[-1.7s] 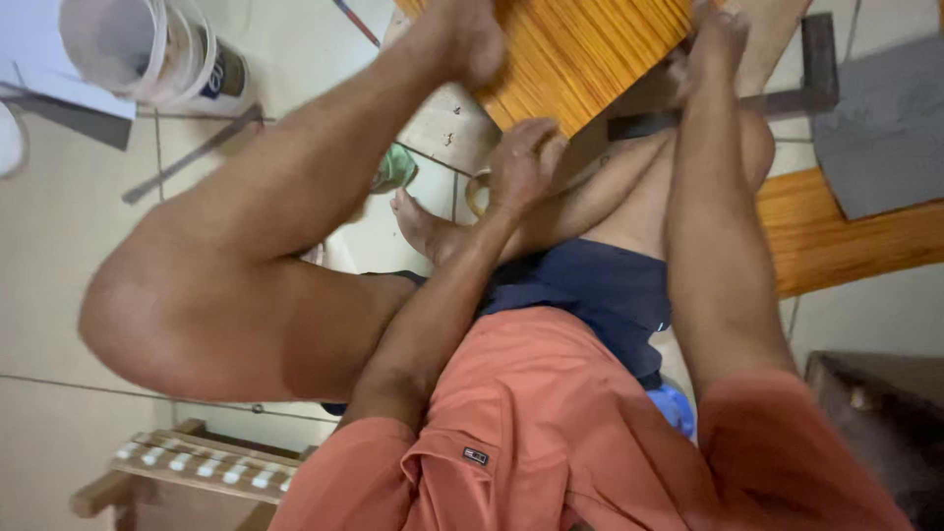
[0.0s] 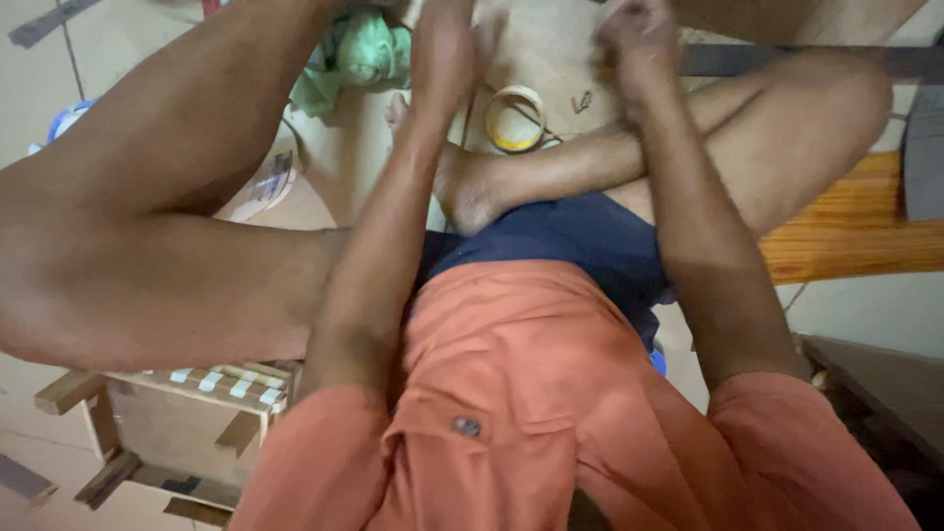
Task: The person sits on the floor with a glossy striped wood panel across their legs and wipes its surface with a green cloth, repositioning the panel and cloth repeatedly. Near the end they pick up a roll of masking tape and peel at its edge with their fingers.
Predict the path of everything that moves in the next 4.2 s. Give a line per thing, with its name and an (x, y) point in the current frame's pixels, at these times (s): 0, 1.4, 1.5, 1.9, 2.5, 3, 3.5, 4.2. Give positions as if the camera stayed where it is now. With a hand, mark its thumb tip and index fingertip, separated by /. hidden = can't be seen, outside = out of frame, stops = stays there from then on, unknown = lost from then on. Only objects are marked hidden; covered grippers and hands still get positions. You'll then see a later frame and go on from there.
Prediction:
roll of masking tape: (515, 119) (672, 59) (676, 57) (655, 88) (685, 108) (672, 109) (666, 126) (646, 131)
left hand: (498, 18)/outside (621, 71)/(634, 23) (630, 118)/(651, 62) (649, 138)/(650, 114) (651, 161)/(665, 155) (640, 163)/(658, 145) (629, 174)/(647, 156) (608, 194)/(648, 161)
right hand: (611, 10)/(619, 11) (732, 63)/(751, 9) (742, 58)/(754, 4) (711, 86)/(700, 40) (677, 76)/(693, 37) (655, 93)/(647, 66) (679, 133)/(693, 96) (642, 189)/(662, 135)

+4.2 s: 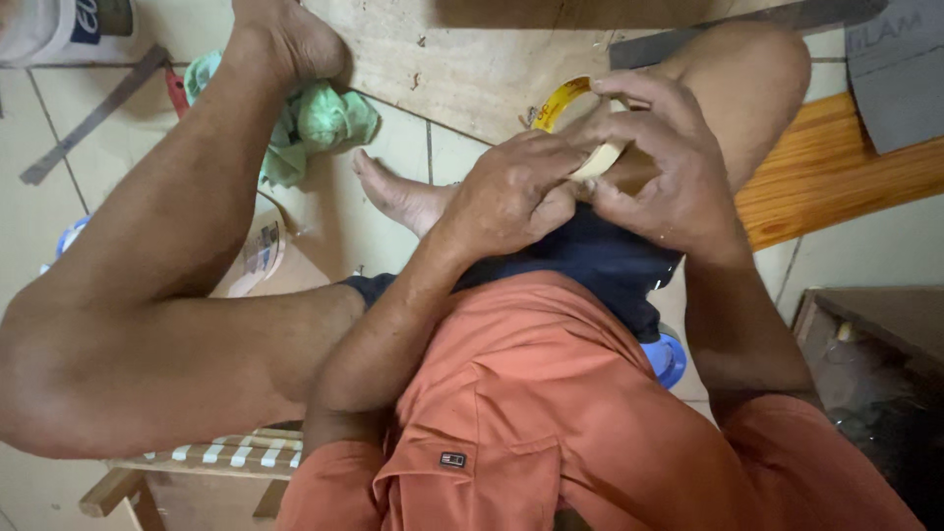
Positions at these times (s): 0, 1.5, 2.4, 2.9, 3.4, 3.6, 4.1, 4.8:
roll of masking tape: (578, 128) (519, 225) (523, 211) (523, 205) (519, 209) (522, 208) (524, 204) (519, 199)
left hand: (565, 194)/(592, 155) (512, 251)/(525, 233) (506, 237)/(521, 225) (503, 230)/(521, 224) (509, 232)/(524, 228) (508, 233)/(523, 228) (504, 231)/(518, 229) (491, 233)/(513, 223)
right hand: (595, 182)/(596, 129) (539, 232)/(529, 196) (534, 209)/(525, 178) (538, 190)/(531, 170) (531, 199)/(523, 169) (535, 188)/(520, 167) (527, 189)/(520, 173) (522, 178)/(518, 163)

